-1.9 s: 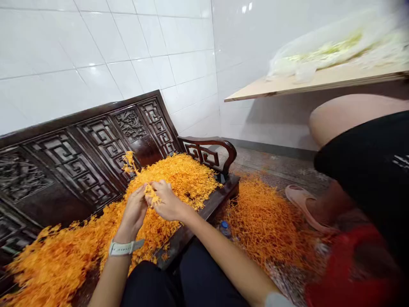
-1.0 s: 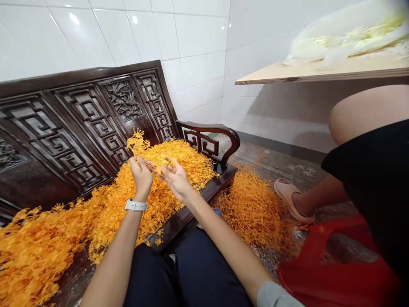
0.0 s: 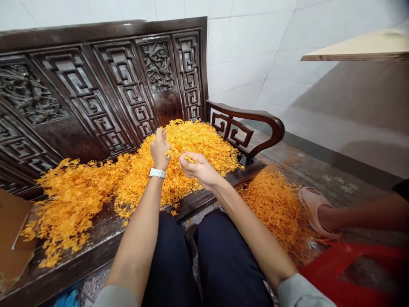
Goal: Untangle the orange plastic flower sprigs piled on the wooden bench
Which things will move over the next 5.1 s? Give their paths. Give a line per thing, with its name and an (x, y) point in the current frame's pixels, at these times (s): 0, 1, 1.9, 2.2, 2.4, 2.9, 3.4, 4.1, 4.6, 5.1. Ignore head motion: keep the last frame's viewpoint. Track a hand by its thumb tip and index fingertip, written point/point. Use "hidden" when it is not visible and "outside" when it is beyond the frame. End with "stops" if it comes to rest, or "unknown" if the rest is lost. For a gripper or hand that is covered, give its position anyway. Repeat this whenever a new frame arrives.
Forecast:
orange plastic flower sprig: (168, 143) (148, 126) (154, 126) (157, 126) (165, 133) (157, 136) (150, 139) (130, 139) (146, 149) (158, 150)
left hand: (166, 133)/(167, 135) (150, 137)/(150, 143) unknown
right hand: (178, 159)/(186, 165) (168, 152)/(170, 152) (183, 144)/(176, 150) (173, 147)/(177, 150) (179, 141)/(180, 144) (201, 179)/(192, 176) (181, 144)/(176, 144) (214, 190)/(207, 195) (181, 148)/(174, 152) (162, 178)/(161, 184)

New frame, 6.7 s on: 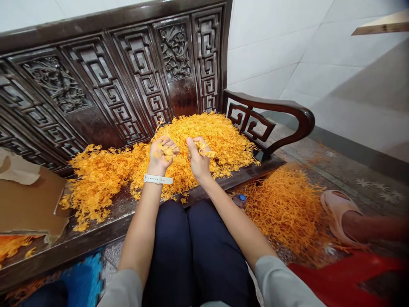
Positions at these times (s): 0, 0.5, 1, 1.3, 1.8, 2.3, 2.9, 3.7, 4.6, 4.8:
orange plastic flower sprig: (167, 148) (162, 151) (130, 139) (150, 132) (179, 149) (192, 154) (156, 140) (179, 138) (176, 144) hidden
left hand: (166, 132)/(162, 145) (154, 134)/(151, 145) (144, 135)/(140, 146) (155, 135)/(153, 138) (177, 146)/(171, 151) (187, 157)/(174, 158) (156, 135)/(158, 145) (173, 134)/(175, 139) (178, 142)/(177, 145) (194, 156)/(196, 160)

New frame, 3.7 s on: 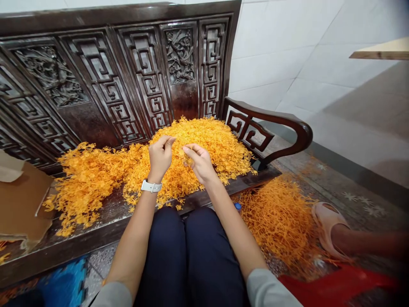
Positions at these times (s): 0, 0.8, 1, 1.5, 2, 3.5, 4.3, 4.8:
orange plastic flower sprig: (179, 143) (175, 148) hidden hidden hidden (206, 170) (177, 149) (185, 153)
left hand: (173, 138)/(174, 144) (177, 147)/(175, 150) (193, 162)/(194, 166) (210, 170)/(206, 177) (214, 173)/(214, 179) (199, 156)/(203, 160) (174, 145)/(177, 149) (184, 147)/(185, 150)
right hand: (184, 148)/(186, 151) (205, 132)/(193, 125) (173, 184)/(164, 165) (188, 215)/(175, 198) (203, 211)/(198, 215) (212, 182)/(212, 191) (235, 194)/(212, 219) (206, 167)/(204, 162)

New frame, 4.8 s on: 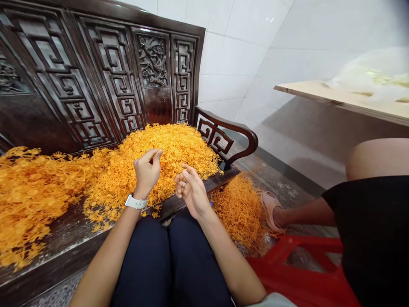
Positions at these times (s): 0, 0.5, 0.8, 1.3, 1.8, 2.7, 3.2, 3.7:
orange plastic flower sprig: (161, 157) (143, 155) (138, 150) (173, 168) (143, 161) (111, 105) (140, 120) (112, 138)
left hand: (160, 151)/(162, 154) (147, 149)/(149, 157) (146, 144)/(148, 154) (165, 153)/(163, 160) (143, 149)/(141, 154) (112, 117)/(104, 121) (153, 128)/(152, 137) (121, 142)/(119, 147)
right hand: (183, 169)/(181, 166) outside (190, 167)/(179, 164) (171, 176)/(176, 164) (177, 180)/(176, 185) (182, 143)/(170, 146) (182, 148)/(179, 160) (192, 161)/(179, 168)

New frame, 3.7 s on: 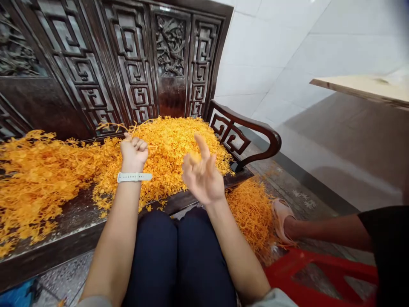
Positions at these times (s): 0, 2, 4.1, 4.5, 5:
orange plastic flower sprig: (123, 130) (144, 126) (113, 129) (128, 127) (131, 132)
left hand: (131, 135)/(129, 140) (143, 129)/(144, 138) (117, 134)/(117, 143) (142, 136)/(141, 145) (139, 136)/(137, 146)
right hand: (208, 163)/(192, 170) (203, 148)/(189, 150) (235, 195)/(214, 187) (187, 147)/(179, 146) (186, 228)/(186, 223)

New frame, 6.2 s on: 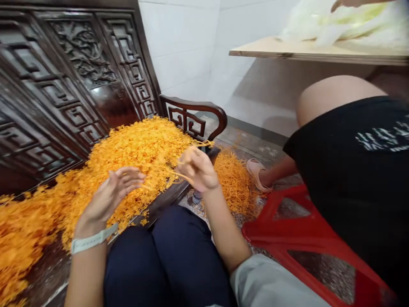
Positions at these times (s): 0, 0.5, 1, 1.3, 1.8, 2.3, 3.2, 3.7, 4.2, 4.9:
orange plastic flower sprig: (182, 166) (220, 206) hidden hidden hidden hidden hidden hidden hidden hidden
orange plastic flower sprig: hidden hidden hidden hidden outside (38, 191) (125, 135) (76, 143) (55, 162) (60, 145)
right hand: (194, 157)/(191, 164) (223, 199)/(226, 204) (211, 175)/(215, 176) (109, 197)/(110, 195) (36, 205)/(42, 208) unknown

